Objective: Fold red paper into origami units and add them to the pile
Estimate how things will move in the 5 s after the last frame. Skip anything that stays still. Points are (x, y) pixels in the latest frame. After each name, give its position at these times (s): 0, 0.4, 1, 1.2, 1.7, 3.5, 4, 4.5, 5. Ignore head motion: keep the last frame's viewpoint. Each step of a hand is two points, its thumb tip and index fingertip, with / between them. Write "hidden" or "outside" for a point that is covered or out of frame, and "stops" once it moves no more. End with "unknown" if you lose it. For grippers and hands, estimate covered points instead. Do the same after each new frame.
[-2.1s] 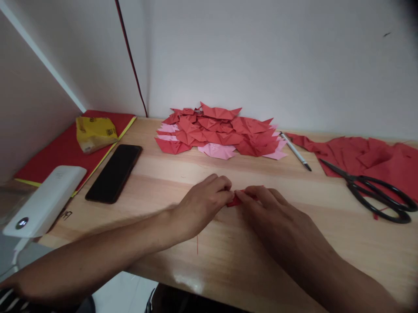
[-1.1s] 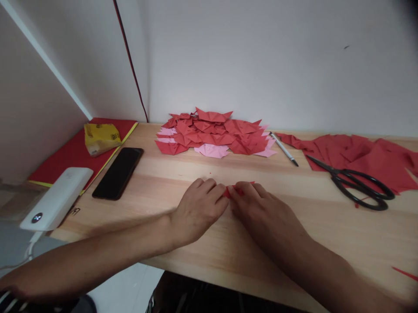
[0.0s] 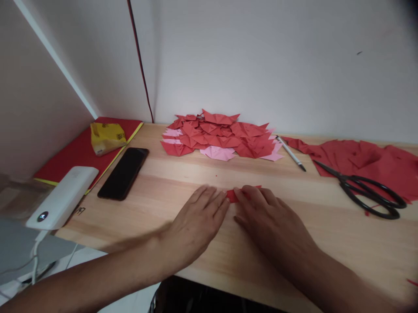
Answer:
left hand: (216, 216)/(230, 203) (219, 216)/(229, 202) (218, 209)/(227, 202) (216, 208)/(225, 202) (219, 210)/(221, 211) (205, 204)/(223, 200) (206, 203)/(220, 203) (221, 197)/(222, 189) (225, 198)/(222, 194)
right hand: (241, 213)/(236, 193) (237, 216)/(233, 193) (241, 211)/(239, 196) (240, 214)/(229, 194) (239, 212)/(226, 194) (244, 222)/(228, 201) (261, 223)/(231, 206) (263, 227)/(232, 208) (260, 225)/(232, 208)

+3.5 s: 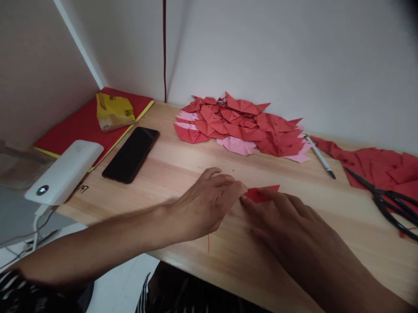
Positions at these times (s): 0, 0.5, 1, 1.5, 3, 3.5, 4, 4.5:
left hand: (221, 200)/(243, 199) (222, 199)/(237, 201) (240, 195)/(241, 186) (242, 196)/(238, 191) (241, 194)/(236, 193) (240, 193)/(241, 189) (241, 194)/(240, 188) (253, 207)/(247, 189)
right hand: (260, 224)/(245, 199) (282, 229)/(248, 205) (285, 234)/(250, 208) (284, 232)/(251, 208) (277, 231)/(248, 204) (267, 229)/(251, 206) (257, 216)/(254, 194) (262, 211)/(261, 185)

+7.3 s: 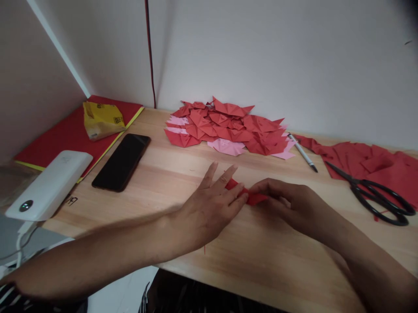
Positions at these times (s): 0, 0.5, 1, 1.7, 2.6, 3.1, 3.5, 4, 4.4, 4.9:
small folded red paper: (249, 195) (246, 193) (244, 195) (243, 191) (245, 190) (245, 191) (244, 194) (245, 193) (244, 184) (245, 184)
left hand: (228, 205)/(249, 194) (232, 209)/(252, 198) (236, 214)/(244, 208) (232, 212)/(239, 207) (249, 208)/(243, 210) (251, 207)/(241, 207) (241, 208)/(238, 212) (241, 213)/(247, 211) (238, 203)/(242, 196) (232, 206)/(245, 198)
right hand: (263, 198)/(253, 198) (257, 195)/(255, 199) (255, 193)/(257, 201) (258, 198)/(253, 203) (258, 202)/(256, 207) (250, 196)/(262, 205) (254, 196)/(259, 203) (255, 198)/(257, 204) (258, 192)/(255, 196) (257, 190)/(257, 198)

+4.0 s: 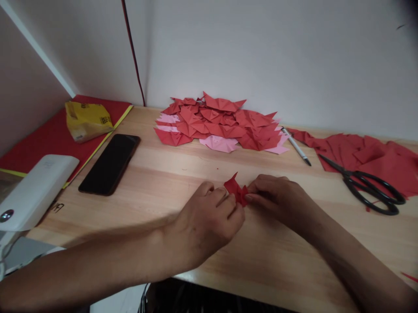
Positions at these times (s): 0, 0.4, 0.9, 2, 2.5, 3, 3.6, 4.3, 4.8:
small folded red paper: (238, 191) (237, 182) (237, 182) (238, 183) (238, 183) (242, 185) (241, 185) (241, 189) (240, 191)
left hand: (233, 211)/(240, 209) (230, 202)/(235, 194) (224, 204)/(238, 196) (228, 209)/(239, 199) (227, 209)/(247, 195) (245, 204)/(240, 200) (242, 200)/(239, 207) (238, 203)/(240, 207) (240, 208)/(243, 211)
right hand: (248, 195)/(250, 201) (251, 190)/(248, 193) (249, 187)/(250, 195) (247, 187)/(250, 198) (248, 185)/(252, 197) (250, 187)/(250, 197) (248, 189)/(249, 196) stops

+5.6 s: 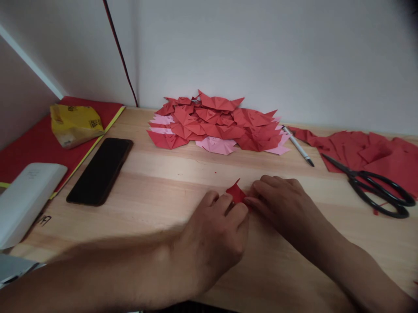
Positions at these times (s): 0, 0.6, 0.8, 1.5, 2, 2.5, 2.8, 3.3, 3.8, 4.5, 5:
left hand: (241, 219)/(246, 218) (242, 221)/(245, 220) (242, 222)/(244, 219) (246, 227)/(250, 212) (245, 228)/(250, 211) (245, 229)/(251, 213) (244, 226)/(252, 213) (241, 223)/(246, 220) (237, 218)/(248, 205) stops
right hand: (248, 195)/(258, 205) (247, 196)/(257, 204) (247, 195)/(256, 203) (248, 190)/(257, 198) (251, 204)/(263, 208) (255, 200)/(260, 204) (255, 200)/(259, 204) (255, 200)/(259, 204) (254, 196)/(260, 202) (251, 196)/(259, 199) (253, 197)/(258, 196)

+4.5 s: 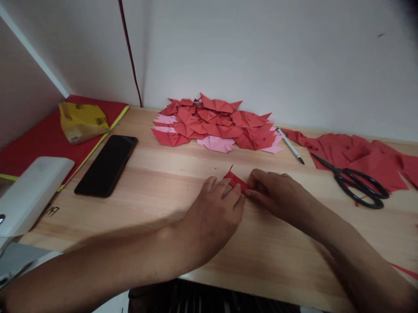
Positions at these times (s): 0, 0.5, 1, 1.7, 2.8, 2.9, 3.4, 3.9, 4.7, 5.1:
left hand: (238, 210)/(244, 197) (237, 210)/(244, 197) (238, 210)/(244, 197) (238, 209)/(244, 197) (234, 202)/(240, 196) (234, 202)/(241, 196) (235, 212)/(247, 191) (243, 217)/(243, 187) (240, 205)/(247, 186) (238, 204)/(239, 181)
right hand: (248, 189)/(255, 192) (250, 190)/(254, 189) (251, 188)/(254, 189) (250, 187)/(253, 187) (263, 205)/(248, 210) (265, 206)/(247, 209) (270, 209)/(247, 212) (272, 212)/(246, 208) (268, 210)/(245, 208) (262, 206)/(246, 207)

